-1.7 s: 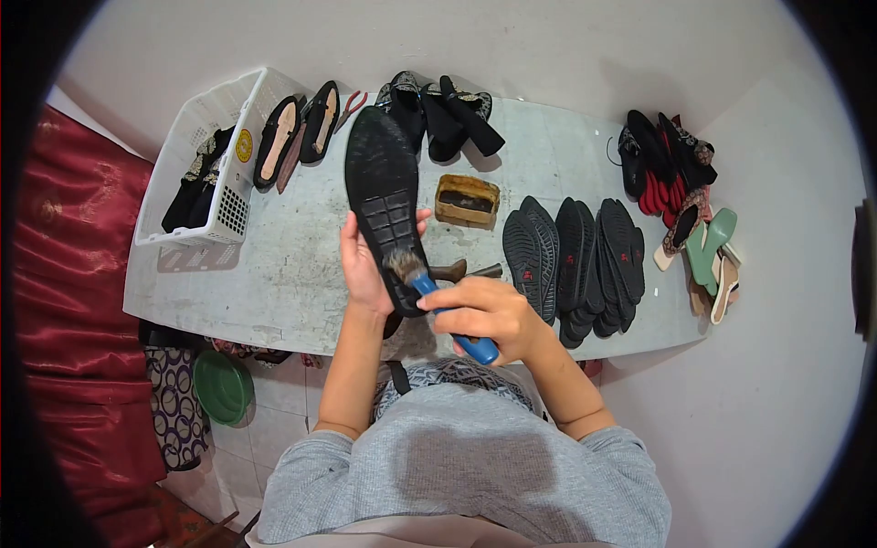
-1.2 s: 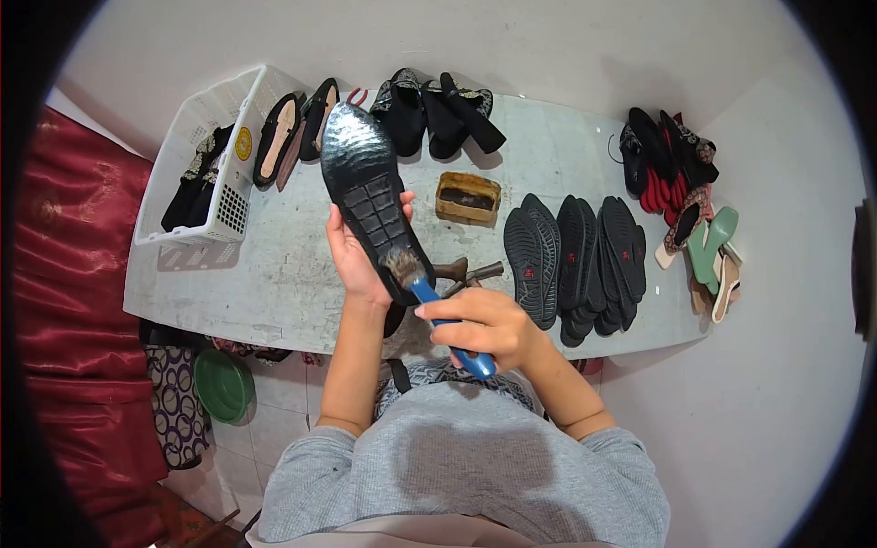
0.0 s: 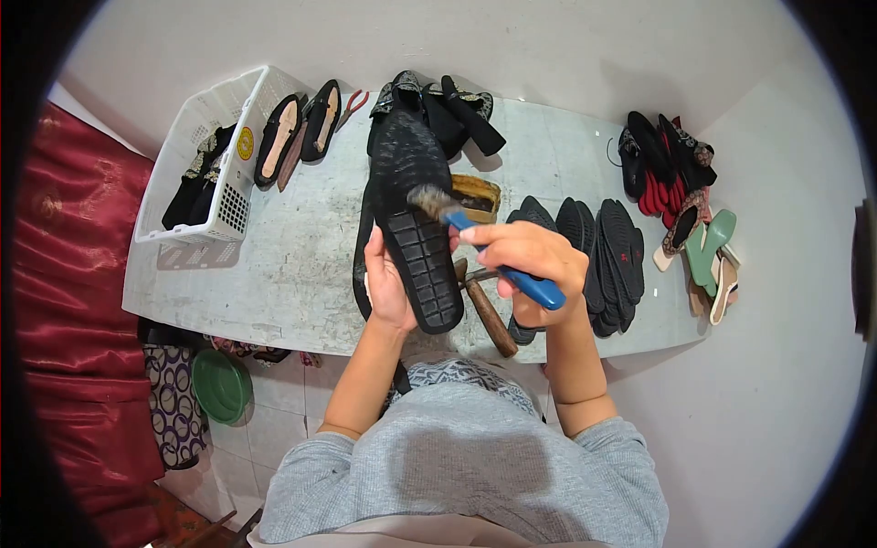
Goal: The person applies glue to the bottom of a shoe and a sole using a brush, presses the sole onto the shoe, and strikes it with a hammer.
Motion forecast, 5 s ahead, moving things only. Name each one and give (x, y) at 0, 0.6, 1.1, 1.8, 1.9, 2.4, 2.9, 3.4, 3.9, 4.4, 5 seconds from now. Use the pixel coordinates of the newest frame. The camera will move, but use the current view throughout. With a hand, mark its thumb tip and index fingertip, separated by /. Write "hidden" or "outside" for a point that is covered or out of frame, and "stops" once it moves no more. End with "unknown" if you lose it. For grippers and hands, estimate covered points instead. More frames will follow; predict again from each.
black rubber sole: (415, 219) (396, 207) (398, 214) (428, 220) (420, 207) (445, 228) (430, 206) (370, 191) (414, 212) (388, 208) (404, 204)
blue-handled glue brush: (486, 245) (479, 279) (454, 293) (470, 240) (462, 266) (506, 219) (470, 273) (460, 321) (469, 247) (495, 276) (432, 254)
left hand: (369, 229)/(426, 210) (356, 211)/(409, 189) (359, 216)/(413, 196) (385, 222)/(439, 212) (379, 215)/(434, 202) (395, 223)/(459, 227) (387, 200)/(446, 198) (331, 184)/(381, 162) (370, 204)/(424, 192) (345, 211)/(400, 193) (359, 216)/(420, 216)
right hand: (481, 286)/(482, 258) (484, 308)/(474, 287) (460, 323)/(450, 305) (465, 289)/(464, 269) (463, 305)/(459, 289) (497, 257)/(499, 242) (462, 306)/(464, 289) (464, 348)/(465, 333) (467, 292)/(468, 272) (500, 304)/(496, 286) (437, 295)/(432, 275)

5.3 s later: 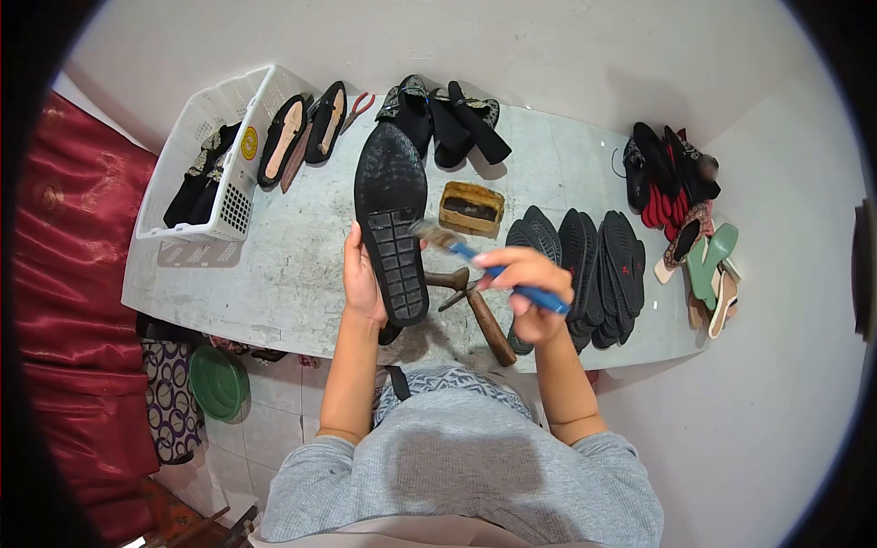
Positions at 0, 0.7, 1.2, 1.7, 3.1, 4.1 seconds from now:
black rubber sole: (392, 223) (419, 248) (438, 249) (447, 215) (379, 258) (390, 260)
blue-handled glue brush: (488, 266) (492, 216) hidden hidden (464, 215) (464, 215)
black flat shoe: (389, 333) (389, 333) (389, 333) (389, 333) (368, 264) (377, 262)
left hand: (352, 224)/(406, 214) (381, 241)/(428, 232) (424, 252)/(428, 222) (414, 267)/(417, 249) (374, 270)/(366, 229) (387, 193)/(395, 183)
right hand: (495, 297)/(490, 281) (488, 217)/(491, 212) (476, 239)/(477, 226) (466, 236)/(462, 219) (398, 295)/(405, 271) (397, 189)/(405, 188)

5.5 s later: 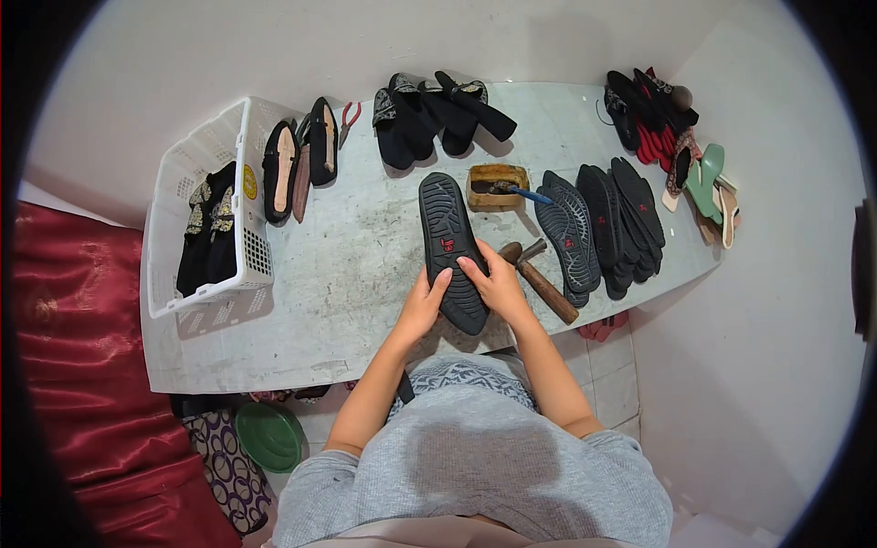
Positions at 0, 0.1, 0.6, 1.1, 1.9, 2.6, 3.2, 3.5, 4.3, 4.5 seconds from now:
wooden-handled hammer: (544, 286) (544, 286) (538, 282) (536, 281) (469, 205) (473, 182) (513, 221) (515, 229) (497, 265) (516, 273)
left hand: (445, 269)/(447, 265) (447, 270)/(446, 264) (472, 270)/(434, 226) (483, 270)/(448, 221) stops
right hand: (461, 259)/(466, 242) (461, 260)/(467, 243) (526, 279)/(538, 261) (530, 275)/(541, 266) (462, 209)/(472, 197) (466, 194)/(471, 188) (497, 240)/(497, 233) (499, 244)/(499, 249) (494, 279)/(496, 263) (493, 280)/(495, 261)

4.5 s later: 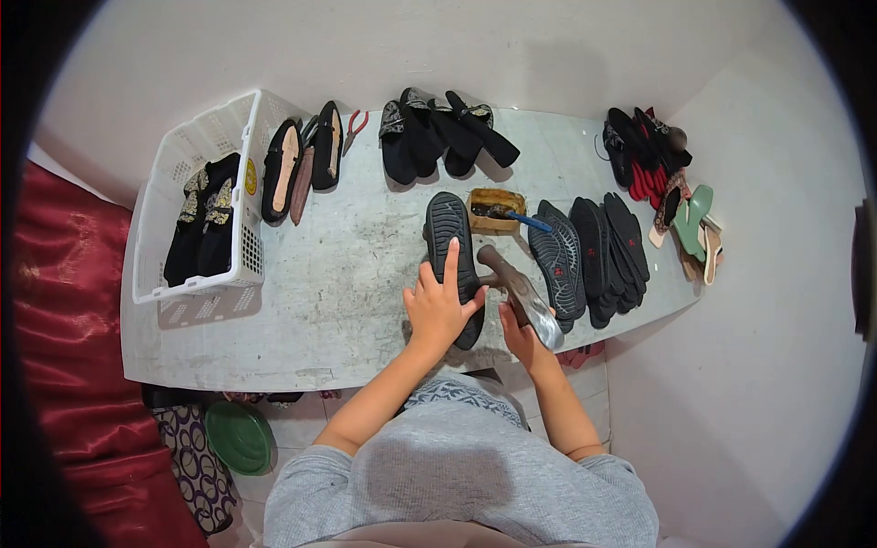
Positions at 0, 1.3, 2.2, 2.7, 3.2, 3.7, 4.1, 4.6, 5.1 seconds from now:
wooden-handled hammer: (518, 297) (496, 285) (475, 269) (482, 225) (480, 232) (487, 277) (498, 268) (483, 230) (473, 226)
left hand: (481, 291)/(454, 242) (481, 293)/(451, 239) (477, 290)/(419, 249) stops
right hand: (493, 302)/(497, 285) (489, 296)/(491, 282) (471, 285)/(485, 271) (463, 235)/(473, 226) (467, 245)/(479, 236) (476, 298)/(487, 284) (480, 283)/(485, 262) (474, 247)/(483, 236) (464, 237)/(476, 226)

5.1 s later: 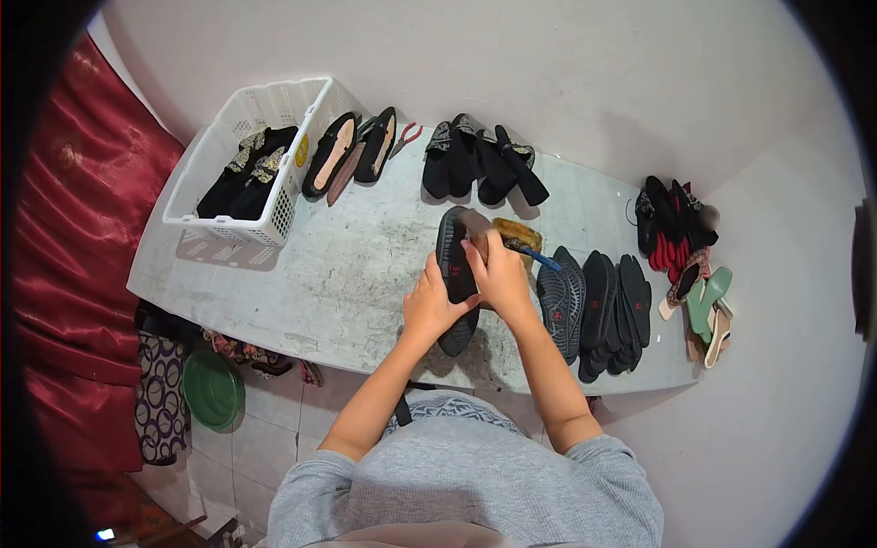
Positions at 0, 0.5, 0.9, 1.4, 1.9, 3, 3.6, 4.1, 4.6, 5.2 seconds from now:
wooden-handled hammer: (478, 236) (512, 290) (486, 293) (494, 298) (498, 284) (500, 296) (487, 286) (515, 314) (503, 334) (488, 359)
left hand: (478, 298)/(431, 252) (479, 300)/(431, 252) (476, 301)/(429, 253) (476, 301)/(431, 255) (477, 300)/(430, 255) (478, 299)/(432, 256) (459, 308)/(428, 282) (462, 319)/(467, 323) stops
right hand: (467, 242)/(481, 237) (488, 289)/(492, 276) (473, 308)/(485, 297) (474, 300)/(485, 293) (473, 290)/(485, 281) (483, 299)/(490, 291) (473, 292)/(481, 285) (498, 310)/(499, 307) (487, 343)/(498, 334) (482, 368)/(493, 357)

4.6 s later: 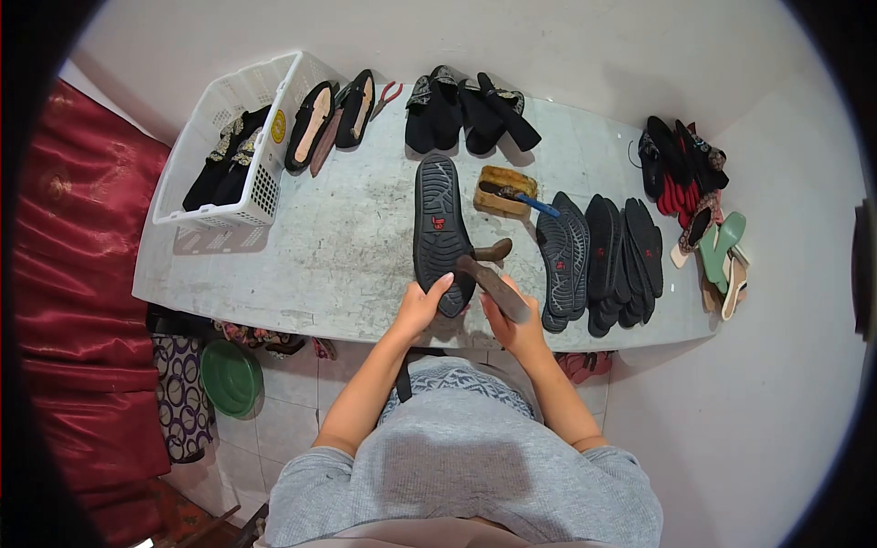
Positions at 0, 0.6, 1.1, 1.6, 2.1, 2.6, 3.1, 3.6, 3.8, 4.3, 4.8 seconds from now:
wooden-handled hammer: (493, 289) (481, 317) (481, 307) (491, 286) (456, 277) (460, 296) (471, 284) (482, 295) (472, 309) (466, 316) (479, 318)
right hand: (476, 300)/(488, 289) (475, 328)/(486, 315) (482, 317)/(481, 306) (478, 292)/(487, 284) (443, 285)/(456, 270) (451, 302)/(465, 291) (469, 288)/(475, 277) (466, 298)/(478, 291) (464, 316)/(473, 309) (461, 327)/(473, 318) (474, 329)/(479, 321)

